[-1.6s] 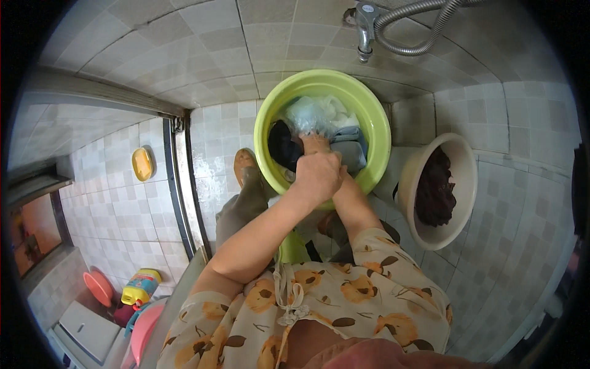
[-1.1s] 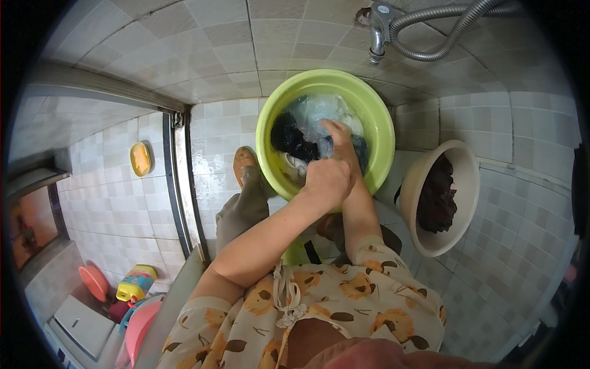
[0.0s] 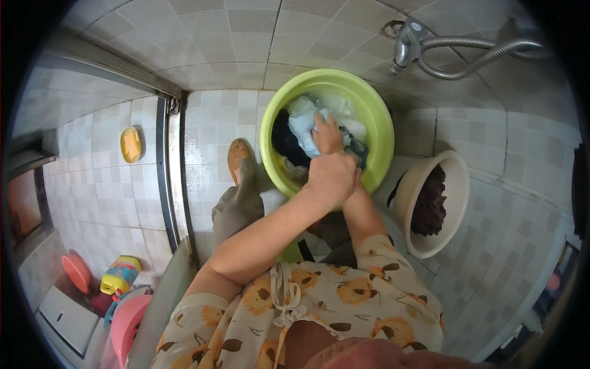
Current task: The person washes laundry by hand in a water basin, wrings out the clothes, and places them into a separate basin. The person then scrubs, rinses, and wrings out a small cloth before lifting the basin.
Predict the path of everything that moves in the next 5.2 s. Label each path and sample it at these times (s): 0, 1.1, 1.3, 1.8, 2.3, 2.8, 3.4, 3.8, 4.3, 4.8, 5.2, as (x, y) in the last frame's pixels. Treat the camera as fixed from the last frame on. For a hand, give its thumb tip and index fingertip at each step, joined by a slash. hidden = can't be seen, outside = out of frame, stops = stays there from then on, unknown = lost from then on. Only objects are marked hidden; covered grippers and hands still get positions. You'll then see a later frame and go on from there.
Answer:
light blue garment: (309, 125) (356, 134) (359, 124) (308, 122) (332, 113) (386, 117) (367, 128) (364, 136) (369, 141) (363, 146) (352, 140)
left hand: (358, 175)/(345, 174) (352, 126)/(356, 129) (354, 133)/(347, 126) (349, 168)/(339, 159) (349, 154)/(341, 109) (364, 126)/(368, 103) (365, 135)/(369, 111) (379, 120)/(362, 116) (383, 137)/(375, 132) (377, 138)/(364, 136) (371, 128)/(355, 127)
right hand: (317, 130)/(319, 116) (375, 110)/(375, 115) (395, 116)/(396, 124) (314, 141)/(320, 130) (356, 112)/(354, 103) (427, 146)/(432, 133) (409, 136)/(393, 122) (409, 139)/(395, 125) (409, 143)/(389, 124) (389, 132)/(376, 127) (385, 130)/(372, 125)

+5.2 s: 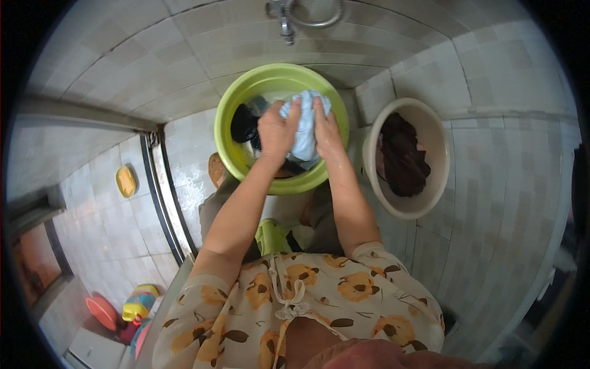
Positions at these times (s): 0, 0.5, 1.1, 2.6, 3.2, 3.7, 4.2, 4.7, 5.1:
light blue garment: (305, 124) (332, 102) (430, 143) (406, 152) stops
white garment: (293, 105) (293, 105) (293, 105) (290, 104) (302, 121) (297, 116) (294, 112) (314, 97) (279, 104)
left hand: (296, 101)/(286, 107) (304, 76)/(289, 82) (446, 139)/(420, 112) (289, 113)/(285, 111) (294, 113)/(299, 109) (311, 148)/(302, 143) (303, 133)/(291, 125) (285, 93)/(289, 92) (291, 128)/(283, 108)
right hand: (318, 99)/(309, 101) (394, 84)/(389, 79) (484, 124)/(489, 126) (297, 97)/(295, 100) (304, 102)/(311, 105) (284, 127)/(287, 111) (298, 97)/(300, 95) (329, 77)/(332, 74) (285, 119)/(290, 94)

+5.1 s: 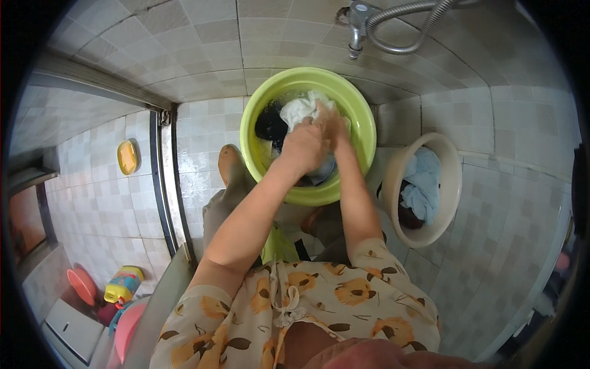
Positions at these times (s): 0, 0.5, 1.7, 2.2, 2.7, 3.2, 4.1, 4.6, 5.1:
white garment: (306, 111) (307, 116) (350, 119) (352, 122) (348, 129) (344, 136) (346, 125) (444, 183) (422, 189)
gray-blue garment with dark trim: (322, 171) (322, 171) (322, 171) (322, 171) (322, 171) (322, 171) (322, 171) (322, 171) (336, 164)
left hand: (319, 141)/(315, 119) (328, 149)/(314, 135) (351, 138)/(346, 110) (314, 98)/(324, 109) (331, 110)/(332, 112) (337, 125)/(334, 126) (297, 98)/(304, 102) (430, 175)/(421, 158) (326, 155)/(317, 146)
right hand: (308, 126)/(318, 102) (323, 107)/(329, 106) (332, 128)/(352, 109) (382, 127)/(371, 106) (385, 127)/(366, 106) (360, 117)/(343, 110) (391, 134)/(412, 121) (482, 185)/(484, 187) (379, 145)/(385, 131)

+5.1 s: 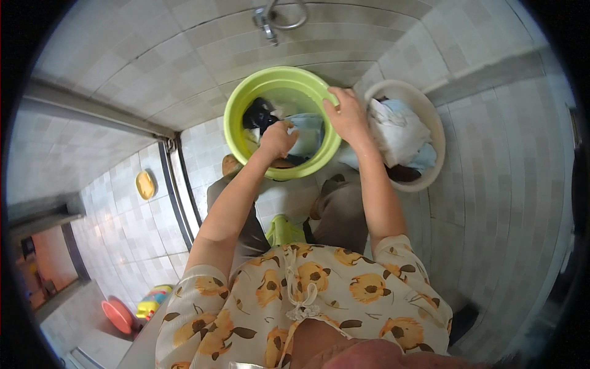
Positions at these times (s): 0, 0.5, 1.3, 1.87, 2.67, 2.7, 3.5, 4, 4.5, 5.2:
gray-blue garment with dark trim: (305, 134) (303, 139) (288, 115) (288, 126) (311, 103) (309, 104) (286, 108) (380, 70) (404, 100) (404, 100)
black garment: (259, 115) (259, 115) (259, 115) (259, 115) (259, 115) (259, 115) (259, 115) (259, 115) (259, 115) (274, 114)
left hand: (297, 131)/(291, 128) (297, 148)/(288, 147) (270, 102)/(288, 102) (310, 133)/(304, 123) (309, 112)/(302, 89) (305, 109)/(301, 89) (270, 100)/(278, 105) (363, 51)/(345, 39) (335, 115)/(319, 101) (270, 114)/(264, 113)
right hand: (328, 102)/(333, 91) (286, 150)/(286, 140) (289, 95)/(290, 99) (300, 132)/(304, 130) (318, 98)/(313, 92) (316, 97)/(312, 91) (282, 100)/(287, 101) (410, 52)/(408, 50) (411, 105)/(411, 98) (275, 131)/(272, 126)

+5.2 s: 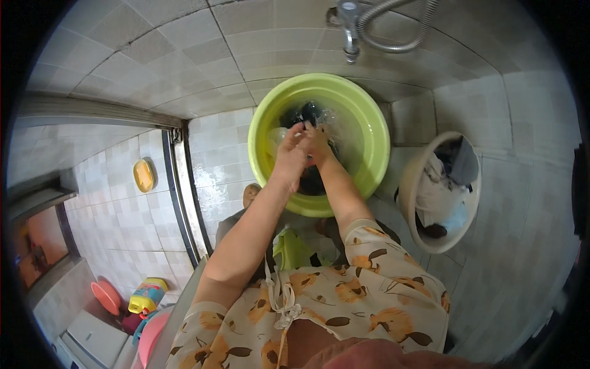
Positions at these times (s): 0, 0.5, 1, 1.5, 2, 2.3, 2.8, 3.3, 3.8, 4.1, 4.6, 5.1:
black garment: (303, 118) (330, 138) (314, 140) (308, 130) (315, 135) (351, 133) (347, 132) (345, 135) (347, 142) (344, 144) (323, 124) (468, 168)
left hand: (310, 137)/(300, 127) (318, 138)/(309, 132) (309, 129)/(321, 126) (337, 167)/(329, 143) (331, 158)/(321, 139) (323, 119)/(321, 127) (333, 131)/(340, 128) (323, 116)/(330, 119) (348, 139)/(336, 132) (345, 142)/(335, 134) (303, 110)/(316, 108) (478, 188)/(457, 144)
right hand: (301, 136)/(298, 130) (333, 123)/(335, 122) (313, 141)/(320, 148) (331, 130)/(337, 112) (329, 132)/(331, 130) (363, 137)/(356, 126) (378, 110)/(369, 100) (365, 114)/(361, 99) (355, 119)/(345, 119) (346, 122)/(338, 123) (374, 119)/(373, 105) (531, 205)/(535, 195)

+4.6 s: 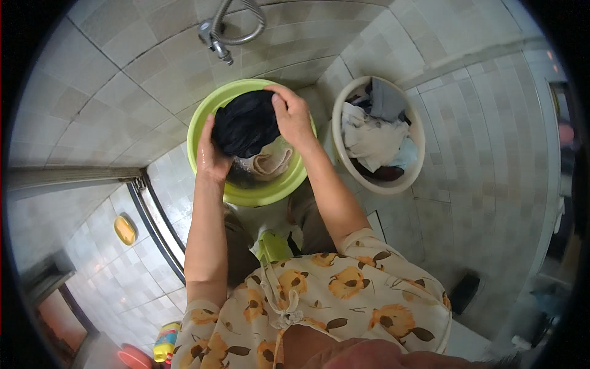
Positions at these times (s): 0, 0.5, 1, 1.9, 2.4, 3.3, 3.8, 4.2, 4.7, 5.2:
black garment: (246, 124) (398, 106) (383, 127) stops
pale pink garment: (268, 161) (268, 161) (268, 161) (268, 161) (256, 165) (250, 135) (254, 134) (224, 148) (242, 142) (238, 115)
left hand: (214, 115)/(227, 110) (387, 105)/(355, 81) (294, 138)/(283, 121) (246, 155)/(241, 152) (235, 146)/(229, 143) (249, 122)/(259, 127) (261, 123)/(258, 118) (257, 120)/(236, 118) (274, 115)/(256, 111) (248, 117)/(226, 109)
right hand: (271, 96)/(266, 86) (462, 97)/(464, 87) (344, 110)/(346, 95) (239, 139)/(236, 135) (261, 169)/(264, 161) (269, 119)/(264, 119) (269, 101)/(276, 98) (254, 148)/(257, 142) (281, 135)/(283, 129) (279, 90)/(285, 82)

